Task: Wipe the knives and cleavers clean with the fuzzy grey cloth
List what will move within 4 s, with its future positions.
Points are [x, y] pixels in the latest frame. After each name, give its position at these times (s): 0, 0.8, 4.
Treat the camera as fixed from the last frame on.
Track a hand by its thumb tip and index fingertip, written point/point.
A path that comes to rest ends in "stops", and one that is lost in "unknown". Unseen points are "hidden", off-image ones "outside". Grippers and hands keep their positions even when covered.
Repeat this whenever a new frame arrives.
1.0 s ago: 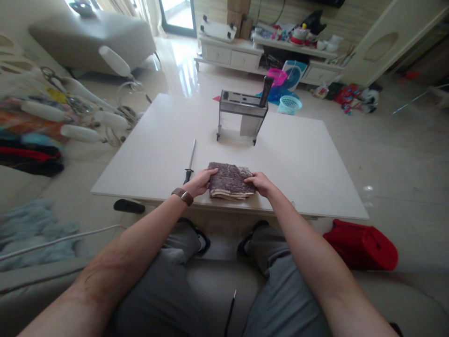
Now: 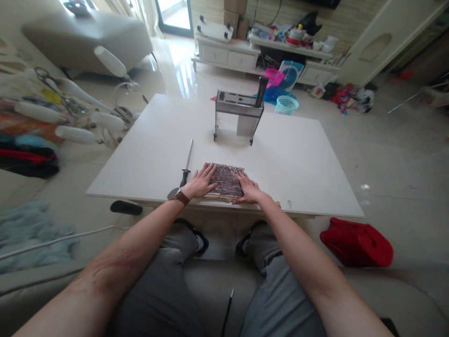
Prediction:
steel cleaver with black handle: [248, 120] [248, 120] outside
left hand: [218, 184]/[218, 167] [216, 184]/[208, 166] [214, 185]/[213, 170]
right hand: [234, 204]/[233, 175] [248, 199]/[242, 170] outside

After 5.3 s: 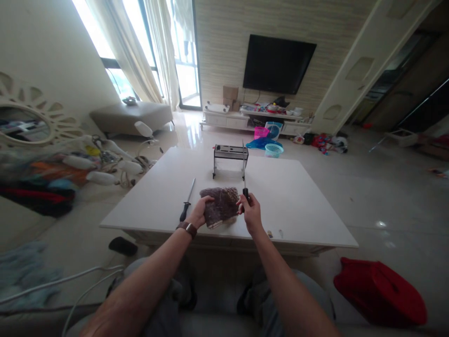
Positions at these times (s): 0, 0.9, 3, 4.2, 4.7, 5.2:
fuzzy grey cloth: [220, 206] [209, 180] stops
steel cleaver with black handle: [245, 180] [220, 172] [219, 194] stops
left hand: [214, 198]/[216, 195] [204, 171]/[212, 176] [201, 171]/[210, 171] stops
right hand: [240, 194]/[240, 199] [223, 197]/[223, 198] [217, 223]/[218, 222] stops

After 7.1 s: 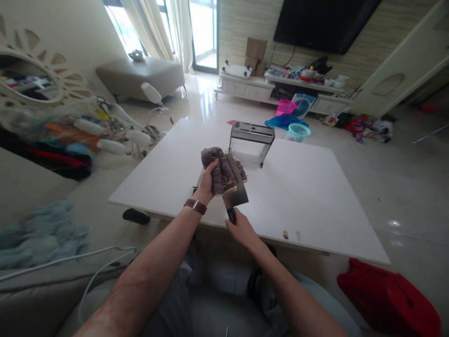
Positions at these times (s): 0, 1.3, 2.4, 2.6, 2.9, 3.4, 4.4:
fuzzy grey cloth: [221, 170] [224, 172] [239, 181] [236, 180] [225, 170] stops
steel cleaver with black handle: [235, 187] [237, 188] [251, 170] [249, 169] [241, 178] [238, 188] [238, 190]
left hand: [219, 160]/[225, 160] [221, 161]/[227, 162] [243, 174]/[242, 172] [239, 172]/[237, 170] [226, 161]/[225, 160] stops
right hand: [227, 220]/[227, 218] [224, 222]/[225, 218] [232, 210]/[232, 218] [231, 210]/[231, 214] [228, 213]/[229, 211] [224, 222]/[224, 216] [223, 223]/[224, 215]

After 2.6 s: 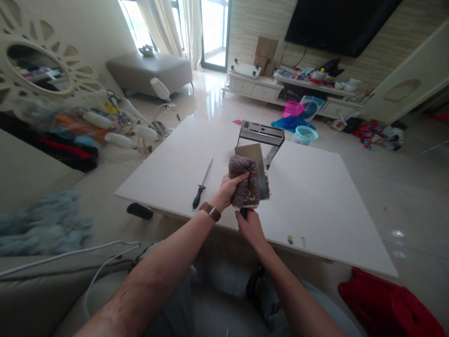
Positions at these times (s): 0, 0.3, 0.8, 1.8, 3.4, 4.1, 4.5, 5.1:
fuzzy grey cloth: [245, 182] [234, 171] [231, 171] [233, 172] [205, 158] [249, 183] [243, 181] [222, 167]
steel cleaver with black handle: [257, 170] [248, 180] [245, 189] [245, 191] [232, 180] [259, 171] [252, 168] [237, 186]
left hand: [249, 173]/[246, 171] [236, 161]/[233, 161] [233, 163]/[232, 162] [233, 163]/[234, 164] [201, 145]/[209, 145] [251, 176]/[251, 174] [249, 173]/[243, 171] [224, 157]/[222, 158]
right hand: [237, 211]/[237, 216] [234, 214]/[235, 212] [229, 223]/[230, 217] [228, 224]/[229, 216] [237, 215]/[239, 217] [243, 209]/[239, 214] [239, 209]/[237, 210] [229, 221]/[230, 219]

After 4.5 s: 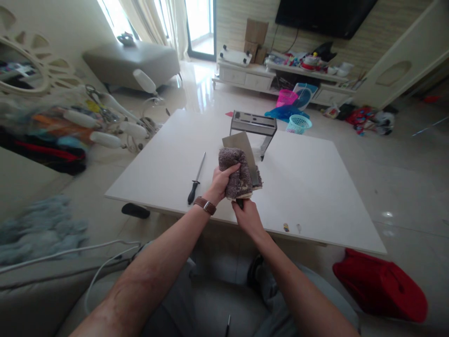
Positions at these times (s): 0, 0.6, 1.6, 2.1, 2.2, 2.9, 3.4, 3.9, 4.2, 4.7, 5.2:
fuzzy grey cloth: [236, 173] [213, 160] [222, 165] stops
steel cleaver with black handle: [246, 159] [231, 178] [236, 184] stops
left hand: [241, 165]/[236, 163] [215, 150]/[214, 150] [223, 155]/[220, 153] [223, 155]/[221, 155] stops
right hand: [234, 201]/[232, 202] [225, 214]/[226, 212] [223, 218]/[223, 212] stops

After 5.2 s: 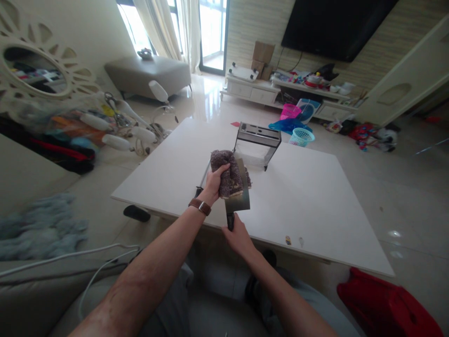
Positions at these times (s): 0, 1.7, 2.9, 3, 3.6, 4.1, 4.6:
fuzzy grey cloth: [228, 174] [223, 169] [228, 172] [229, 172] [225, 169] [238, 179] [240, 182]
steel cleaver with black handle: [240, 192] [237, 189] [239, 192] [240, 192] [239, 188] [255, 179] [252, 179]
left hand: [230, 165]/[229, 165] [224, 159]/[224, 160] [231, 164]/[229, 163] [231, 165]/[229, 164] [226, 161]/[226, 160] [242, 172]/[244, 172] [245, 173]/[242, 172]
right hand: [224, 227]/[226, 221] [229, 223]/[230, 218] [226, 226]/[227, 221] [226, 226]/[227, 221] [229, 223]/[231, 221] [233, 213]/[234, 213] [231, 215]/[233, 212]

